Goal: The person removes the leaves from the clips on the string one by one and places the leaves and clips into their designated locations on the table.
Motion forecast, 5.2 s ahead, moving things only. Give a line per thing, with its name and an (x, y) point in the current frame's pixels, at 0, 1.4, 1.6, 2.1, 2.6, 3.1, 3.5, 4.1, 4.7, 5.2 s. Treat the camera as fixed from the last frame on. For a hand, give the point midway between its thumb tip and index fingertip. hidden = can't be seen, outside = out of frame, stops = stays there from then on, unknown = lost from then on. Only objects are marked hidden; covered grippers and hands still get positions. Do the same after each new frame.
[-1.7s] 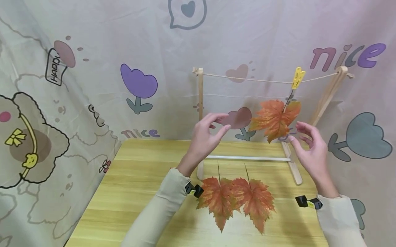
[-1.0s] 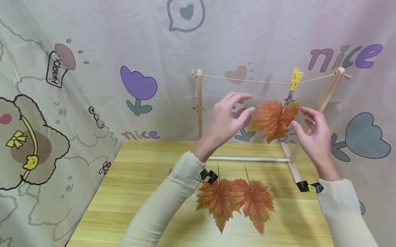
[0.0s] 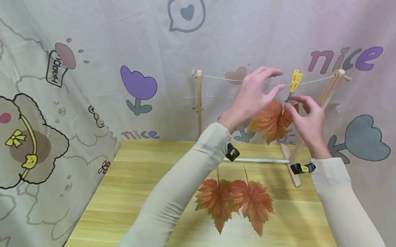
orange maple leaf: (273, 121) (279, 121) (280, 122) (282, 123) (283, 127) (282, 130) (279, 134) (277, 142) (276, 150) (277, 158)
yellow clothespin: (296, 80) (296, 83) (295, 83) (295, 84) (292, 82) (291, 75) (290, 73) (263, 86) (248, 97) (228, 109)
left hand: (282, 79) (299, 77) (298, 77) (295, 77) (290, 73) (286, 67) (286, 65) (261, 78) (245, 91) (225, 103)
right hand: (288, 100) (290, 102) (291, 101) (293, 102) (292, 103) (289, 107) (286, 111) (284, 120) (282, 128) (282, 135)

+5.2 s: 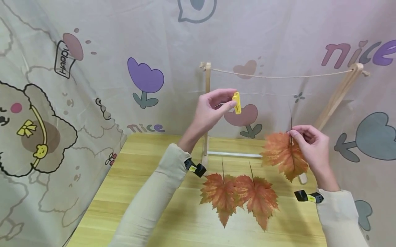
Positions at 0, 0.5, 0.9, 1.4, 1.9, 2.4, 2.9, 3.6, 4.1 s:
orange maple leaf: (285, 154) (286, 161) (286, 166) (285, 174) (282, 179) (280, 184) (280, 189) (281, 197) (280, 198)
yellow clothespin: (237, 103) (212, 118) (201, 126) (189, 134) (176, 143) (170, 152) (165, 159) (161, 165) (160, 169)
left hand: (234, 97) (208, 114) (196, 123) (184, 133) (170, 142) (164, 152) (159, 159) (155, 165) (155, 169)
right hand: (291, 132) (292, 140) (291, 145) (290, 151) (286, 156) (283, 161) (283, 167) (281, 174) (280, 175)

